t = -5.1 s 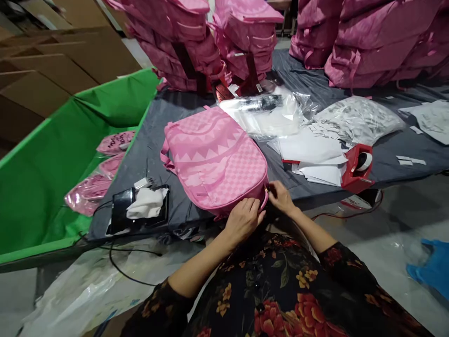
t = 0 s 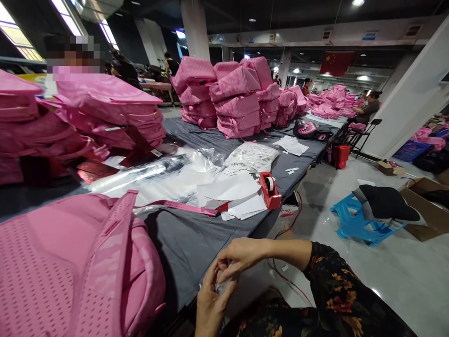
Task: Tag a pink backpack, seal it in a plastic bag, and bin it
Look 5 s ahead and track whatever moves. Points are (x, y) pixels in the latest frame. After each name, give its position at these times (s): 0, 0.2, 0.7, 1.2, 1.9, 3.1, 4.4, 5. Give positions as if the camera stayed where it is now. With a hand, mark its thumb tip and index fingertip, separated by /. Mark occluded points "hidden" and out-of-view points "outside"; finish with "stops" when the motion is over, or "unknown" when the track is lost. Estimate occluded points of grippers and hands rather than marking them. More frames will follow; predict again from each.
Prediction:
translucent white wrapping sheet: (219, 281) (223, 275) (221, 297) (207, 307) (210, 315) (215, 316) (200, 306) (219, 285)
translucent white wrapping sheet: hidden hidden hidden hidden (246, 209) (235, 185) (203, 219) (203, 219)
black hang tag with white label: hidden hidden hidden hidden hidden hidden (164, 331) outside
left hand: (233, 273)/(220, 256) (227, 284)/(220, 278) (193, 293)/(204, 292) (176, 311)/(183, 334) (184, 307)/(190, 335) (191, 309)/outside (168, 328)/(160, 318) outside/(177, 330)
right hand: (222, 282)/(226, 269) (225, 283)/(228, 264) (213, 275)/(212, 269) (204, 277)/(205, 277) (251, 190)/(254, 188) (251, 185)/(252, 182) (192, 285)/(200, 285) (206, 278)/(223, 263)

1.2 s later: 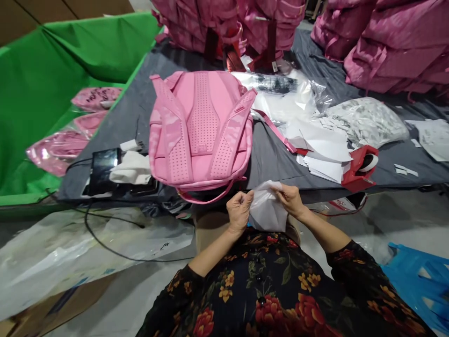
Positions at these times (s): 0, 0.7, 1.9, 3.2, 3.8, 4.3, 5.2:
translucent white wrapping sheet: (268, 207) (268, 212) (271, 216) (266, 202) (276, 203) (270, 200) (258, 196)
translucent white wrapping sheet: hidden (312, 173) (320, 144) stops
black hang tag with white label: hidden hidden hidden (239, 195) (237, 219) (257, 195) (253, 200)
left hand: (254, 191)/(246, 206) (255, 194)/(247, 210) (258, 199)/(249, 214) (243, 196)/(239, 187) (237, 190)/(244, 201) (254, 202)/(254, 201) (238, 184)/(235, 186)
right hand: (270, 189)/(267, 190) (334, 159)/(337, 160) (338, 155)/(339, 153) (269, 187)/(267, 191) (270, 191)/(283, 193) (236, 181)/(250, 184) (242, 174)/(245, 176)

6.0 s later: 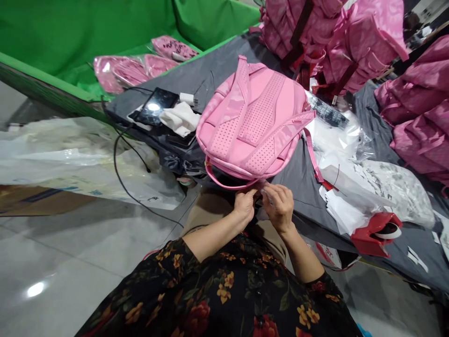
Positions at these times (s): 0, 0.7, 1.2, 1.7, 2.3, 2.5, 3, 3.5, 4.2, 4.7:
translucent white wrapping sheet: (262, 190) hidden hidden (261, 187) (267, 205) (268, 206) (268, 204) (269, 202) (264, 207) (258, 215)
black hang tag with white label: hidden hidden hidden hidden (265, 205) (266, 205) (266, 204) (267, 205) (260, 208) (255, 214)
left hand: (262, 184)/(256, 185) (264, 183)/(260, 186) (261, 186)/(260, 186) (270, 187)/(265, 180) (266, 190)/(257, 188) (268, 191)/(258, 186) (269, 191)/(259, 185) (273, 190)/(264, 179) (263, 186)/(261, 183) (262, 186)/(256, 182)
right hand: (263, 190)/(261, 187) (254, 190)/(259, 185) (263, 180)/(263, 188) (265, 180)/(265, 185) (395, 251)/(386, 255) (385, 241)/(381, 249) (361, 231)/(355, 246) (265, 184)/(267, 189) (264, 186)/(264, 185) (264, 182)/(264, 198)

